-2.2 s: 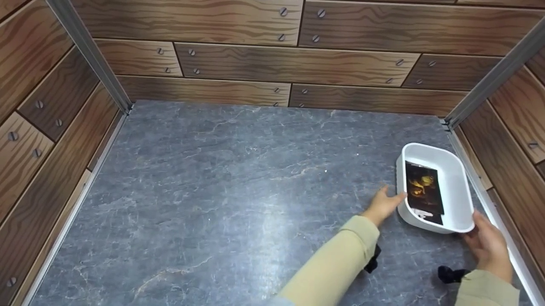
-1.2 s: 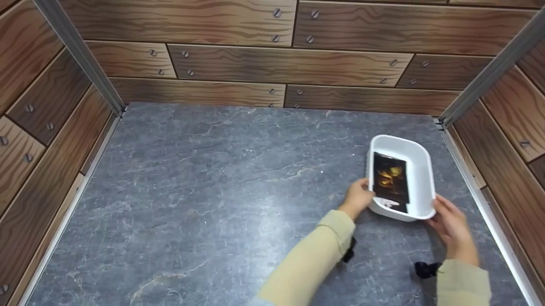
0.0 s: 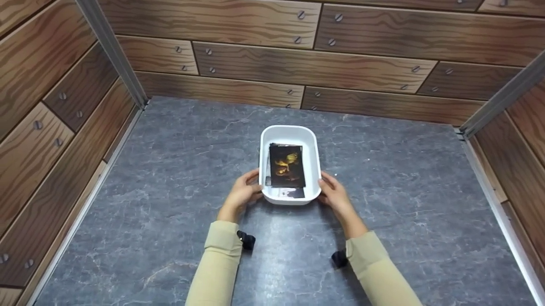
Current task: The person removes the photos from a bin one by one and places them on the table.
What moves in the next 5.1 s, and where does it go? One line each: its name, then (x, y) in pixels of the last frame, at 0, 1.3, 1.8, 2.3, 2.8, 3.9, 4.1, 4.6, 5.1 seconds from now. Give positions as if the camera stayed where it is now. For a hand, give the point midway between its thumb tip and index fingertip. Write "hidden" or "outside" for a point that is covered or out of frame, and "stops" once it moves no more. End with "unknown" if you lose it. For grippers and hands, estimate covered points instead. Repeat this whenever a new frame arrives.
dark photo with golden figure: (287, 166) (279, 167) (279, 166) (280, 163) (307, 137) (346, 160) stops
right hand: (326, 180) (296, 169) (299, 167) (300, 161) (328, 143) (363, 165) (364, 167) (373, 154) (327, 144)

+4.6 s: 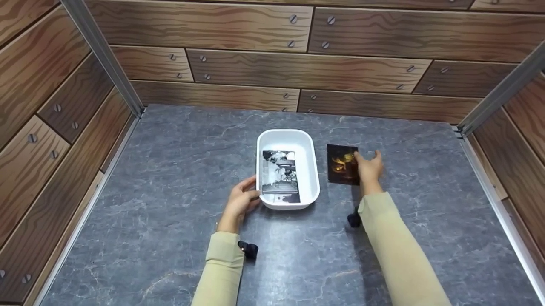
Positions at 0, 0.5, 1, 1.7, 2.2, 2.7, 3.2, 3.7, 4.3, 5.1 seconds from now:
black-and-white street scene photo: (279, 172) (279, 172) (279, 172) (278, 173) (278, 172) (279, 170) (279, 168) (287, 152) (373, 151) (382, 168)
right hand: (371, 155) (324, 147) (300, 163) (294, 169) (298, 168) (298, 167) (297, 165) (309, 152) (391, 154) (401, 171)

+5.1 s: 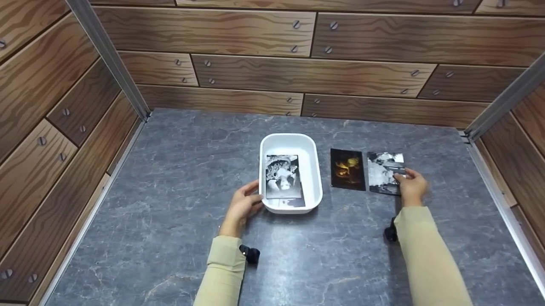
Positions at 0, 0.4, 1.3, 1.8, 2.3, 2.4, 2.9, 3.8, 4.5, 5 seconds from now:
black-and-white photo with arch pattern: (283, 176) (283, 176) (283, 176) (283, 176) (281, 177) (281, 177) (279, 177) (286, 158) (360, 147) (422, 168)
right hand: (406, 176) (405, 177) (353, 143) (304, 163) (302, 171) (301, 171) (298, 172) (309, 156) (382, 150) (434, 170)

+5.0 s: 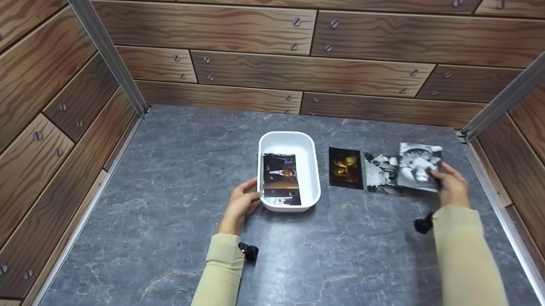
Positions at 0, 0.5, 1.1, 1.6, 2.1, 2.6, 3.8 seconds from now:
black-and-white photo with arch pattern: (420, 167) (422, 175) (425, 184) stops

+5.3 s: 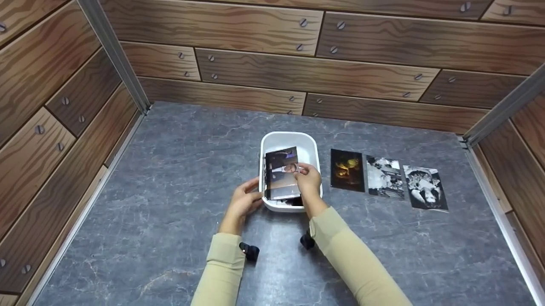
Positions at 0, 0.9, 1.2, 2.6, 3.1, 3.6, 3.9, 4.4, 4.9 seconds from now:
color photo of man in suit: (283, 173) (305, 153) (356, 161) hidden hidden (471, 241) stops
right hand: (303, 173) (327, 159) (376, 166) unknown

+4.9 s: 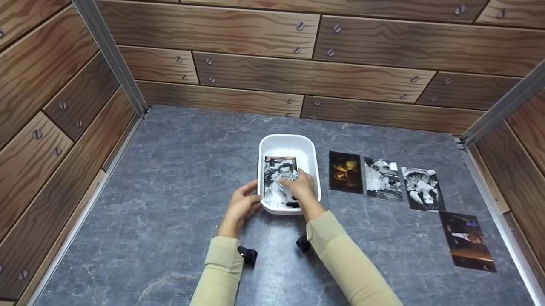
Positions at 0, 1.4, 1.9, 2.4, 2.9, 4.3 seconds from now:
black-and-white photo of couple: (281, 181) (281, 177) (302, 170) (354, 202) (343, 222) (344, 217)
right hand: (298, 177) (301, 172) (326, 169) (376, 199) (365, 218) (315, 168)

